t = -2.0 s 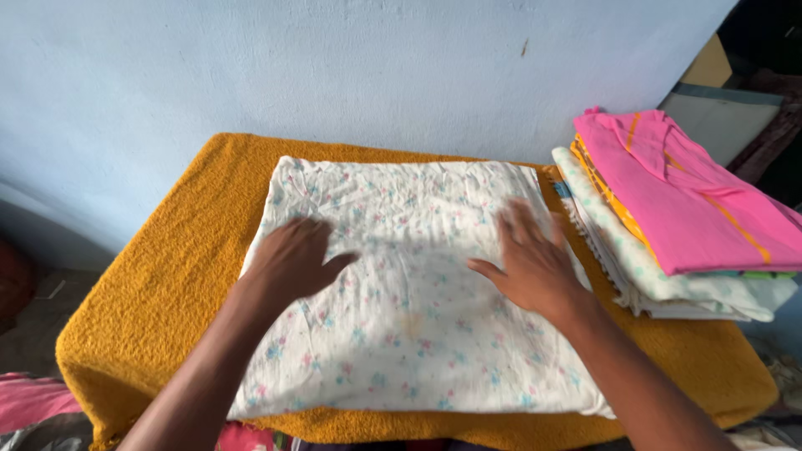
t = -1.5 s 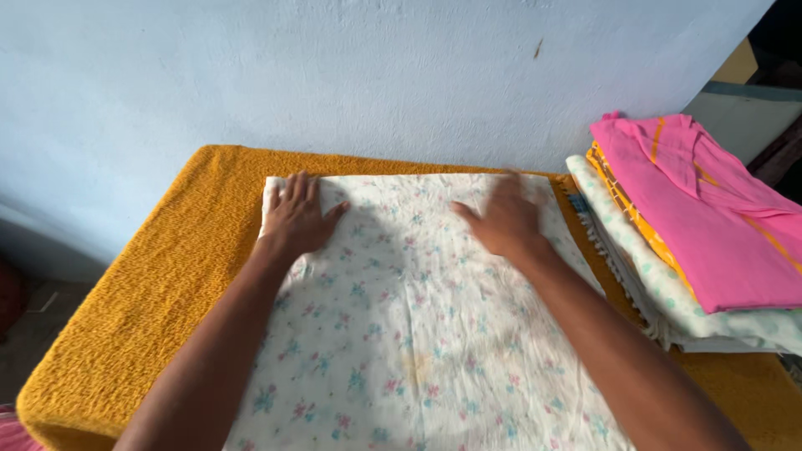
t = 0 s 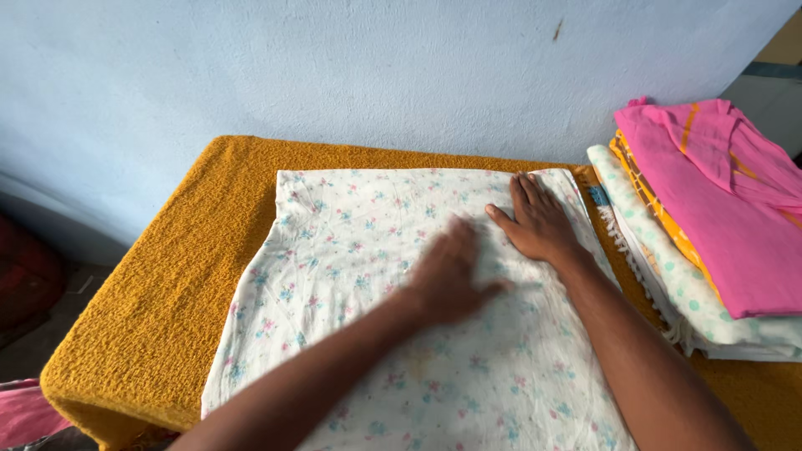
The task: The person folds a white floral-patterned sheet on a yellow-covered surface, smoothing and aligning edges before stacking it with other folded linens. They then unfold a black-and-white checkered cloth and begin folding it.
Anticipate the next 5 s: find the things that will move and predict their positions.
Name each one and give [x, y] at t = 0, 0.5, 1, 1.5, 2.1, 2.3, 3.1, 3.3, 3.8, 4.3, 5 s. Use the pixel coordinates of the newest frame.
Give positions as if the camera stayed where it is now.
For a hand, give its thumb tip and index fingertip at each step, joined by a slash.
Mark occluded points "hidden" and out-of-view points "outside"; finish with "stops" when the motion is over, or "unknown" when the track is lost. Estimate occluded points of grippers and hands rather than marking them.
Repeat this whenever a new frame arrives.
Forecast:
white floral-patterned sheet: [420, 301] [420, 301] [420, 301] [420, 301] [420, 301] [412, 320] [420, 327] [422, 310] stops
left hand: [507, 286]/[474, 226] [361, 287]/[337, 243] [453, 306]/[422, 256] [458, 325]/[425, 271] outside outside outside/[637, 450] outside [527, 426]/[506, 348] [414, 324]/[395, 268] [422, 226]/[418, 190]
right hand: [493, 213]/[519, 179] [490, 210]/[515, 177] [465, 233]/[493, 195] [566, 333]/[588, 277] outside outside outside outside [598, 399]/[665, 372] [503, 363]/[522, 301] [400, 238]/[405, 197]

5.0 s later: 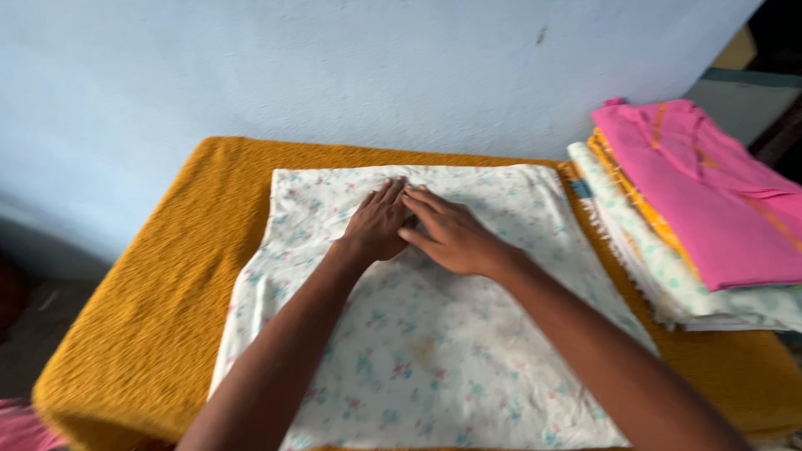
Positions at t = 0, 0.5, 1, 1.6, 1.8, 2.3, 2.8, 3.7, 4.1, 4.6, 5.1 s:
white floral-patterned sheet: [420, 298] [420, 298] [420, 298] [448, 304] [450, 299] [456, 306] [461, 309] [467, 332] [480, 345] [487, 109] [466, 250]
left hand: [419, 220]/[412, 186] [369, 184]/[349, 158] [385, 191]/[357, 158] [319, 235]/[281, 254] [313, 246]/[285, 245] [306, 255]/[298, 203] [304, 276]/[314, 233] [264, 251]/[271, 204] [187, 261]/[216, 219] [270, 55]/[244, 23] [280, 301]/[266, 277]
right hand: [402, 232]/[402, 193] [508, 187]/[532, 163] [475, 207]/[497, 173] [542, 238]/[587, 237] [545, 255]/[564, 251] [550, 256]/[563, 196] [563, 277]/[539, 237] [580, 239]/[565, 197] [656, 250]/[620, 225] [632, 81]/[648, 57] [628, 286]/[609, 270]

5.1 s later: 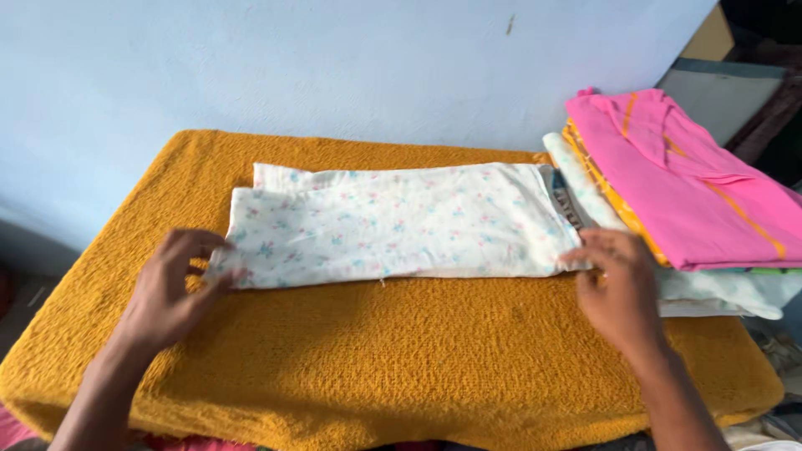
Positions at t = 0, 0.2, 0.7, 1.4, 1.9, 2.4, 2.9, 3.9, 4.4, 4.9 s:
white floral-patterned sheet: [401, 225] [393, 217] [378, 214] [382, 204] [394, 203] [398, 206] [391, 193] [395, 177] [395, 275] [395, 275]
left hand: [242, 279]/[232, 258] [267, 216]/[225, 218] [263, 203]/[261, 186] [282, 248]/[315, 220] [264, 238]/[293, 221] [281, 170]/[246, 154] [258, 187]/[235, 174] [258, 201]/[268, 204] [211, 351]/[227, 311] [333, 274]/[311, 240]
right hand: [582, 270]/[564, 255] [528, 212]/[536, 188] [476, 185]/[478, 163] [478, 199]/[474, 174] [527, 203]/[505, 187] [493, 175]/[504, 160] [493, 155]/[500, 131] [521, 203]/[476, 176] [545, 348]/[509, 316] [455, 282]/[472, 236]

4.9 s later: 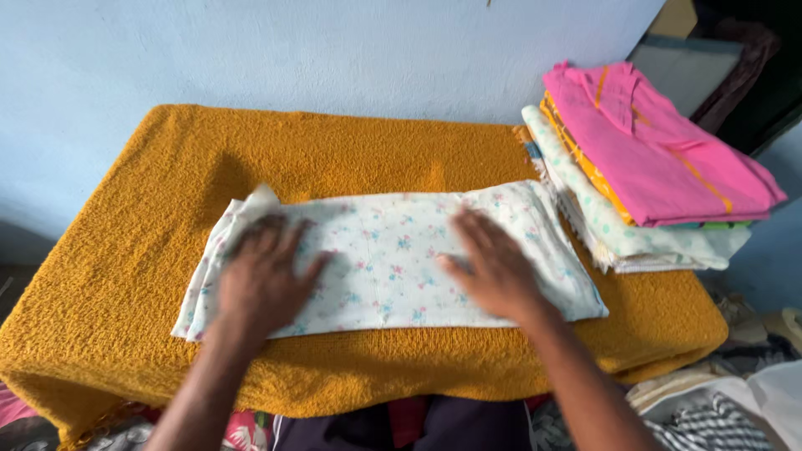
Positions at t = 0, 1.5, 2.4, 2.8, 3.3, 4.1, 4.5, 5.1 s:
white floral-patterned sheet: [391, 261] [391, 261] [382, 246] [388, 250] [378, 268] [374, 270] [392, 267] [392, 267]
left hand: [323, 259]/[297, 225] [350, 242]/[320, 208] [443, 301]/[472, 267] [445, 315]/[477, 282] [459, 206]/[461, 186] [469, 217]/[462, 206] [443, 263]/[448, 226] [201, 280]/[163, 277]
right hand: [444, 263]/[458, 218] [436, 230]/[440, 194] [555, 261]/[552, 242] [542, 210]/[546, 201] [504, 298]/[509, 219] [534, 240]/[558, 209] [498, 240]/[522, 199] [352, 247]/[365, 210]

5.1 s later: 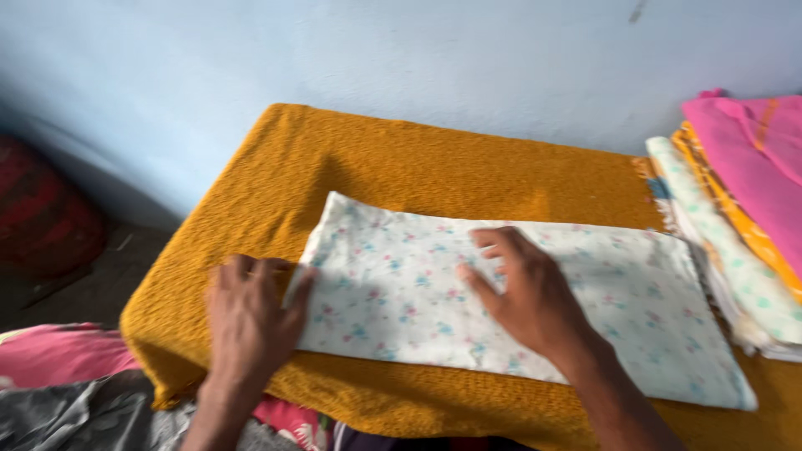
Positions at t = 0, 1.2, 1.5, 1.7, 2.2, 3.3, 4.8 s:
white floral-patterned sheet: [501, 301] [524, 273] [497, 272] [484, 281] [493, 302] [493, 302] [517, 302]
left hand: [309, 280]/[275, 270] [307, 223]/[317, 213] [252, 145]/[249, 144] [325, 174]/[309, 167] [491, 292]/[478, 241] [417, 250]/[377, 213] [352, 285]/[318, 255]
right hand: [463, 277]/[479, 237] [769, 316]/[765, 305] outside [697, 248]/[714, 234] [491, 295]/[515, 250] [594, 286]/[635, 248] [351, 229]/[402, 201]

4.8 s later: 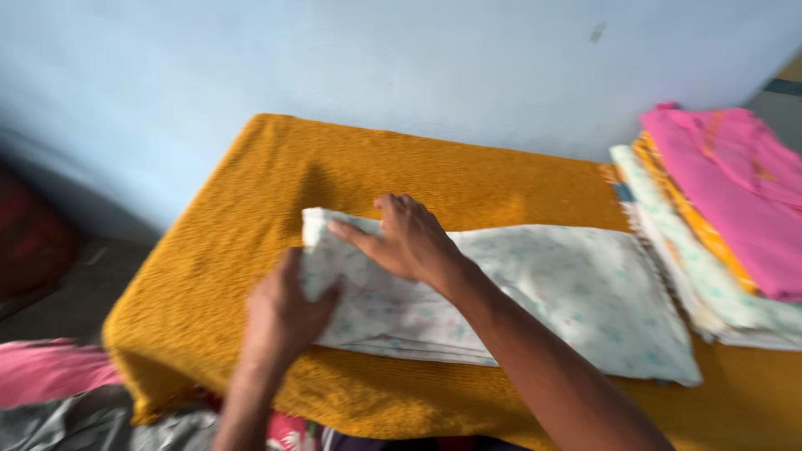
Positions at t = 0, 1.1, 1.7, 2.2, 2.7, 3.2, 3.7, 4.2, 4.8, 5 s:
white floral-patterned sheet: [495, 298] [547, 300] [607, 308] [621, 319] [577, 319] [584, 314] [586, 321] [570, 288] [626, 272] [591, 297]
left hand: [337, 288]/[303, 260] [447, 322]/[452, 254] [714, 370]/[711, 301] [610, 320]/[599, 289] [533, 243]/[512, 233] [522, 247]/[498, 247] [523, 252]/[497, 233] [505, 215]/[515, 206] [455, 212]/[500, 230] [470, 213]/[465, 258]
right hand: [335, 232]/[384, 207] [429, 227]/[430, 227] [658, 257]/[673, 241] [633, 270]/[653, 235] [594, 301]/[611, 251] [515, 291]/[553, 240] [471, 329]/[533, 256] [550, 361]/[577, 299] [663, 255]/[660, 219] [619, 241]/[618, 230]

